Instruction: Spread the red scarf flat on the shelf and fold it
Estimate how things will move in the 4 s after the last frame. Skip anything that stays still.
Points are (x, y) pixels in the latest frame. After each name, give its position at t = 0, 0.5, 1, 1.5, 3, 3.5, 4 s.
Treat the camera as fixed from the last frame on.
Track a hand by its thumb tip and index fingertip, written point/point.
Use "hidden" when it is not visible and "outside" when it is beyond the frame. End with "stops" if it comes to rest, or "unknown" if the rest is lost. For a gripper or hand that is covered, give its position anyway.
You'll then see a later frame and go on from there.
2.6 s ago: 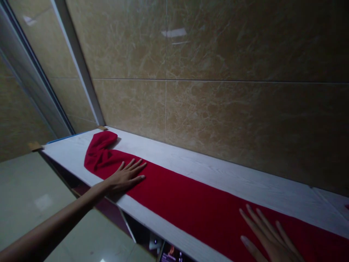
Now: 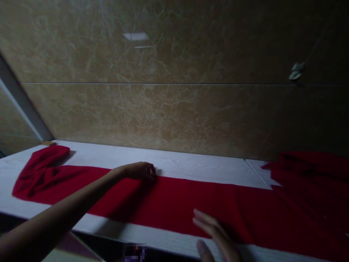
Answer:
red fringed scarf: (169, 204) (167, 205) (163, 195) (160, 195) (219, 209) (196, 205) (196, 205)
left hand: (154, 182)/(153, 178) (154, 183)/(149, 183) (157, 162)/(157, 169) (159, 163)/(160, 170) (255, 179)/(249, 183) (157, 165)/(156, 162) (105, 174)/(107, 168)

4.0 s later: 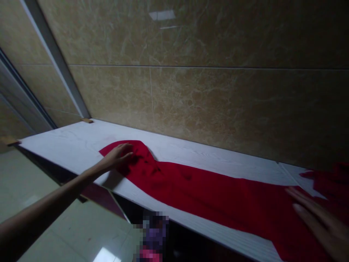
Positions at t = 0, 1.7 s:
red fringed scarf: (210, 195) (207, 180)
left hand: (135, 153)/(134, 147) (115, 143)/(116, 141)
right hand: (295, 207)/(284, 193) (272, 203)/(259, 194)

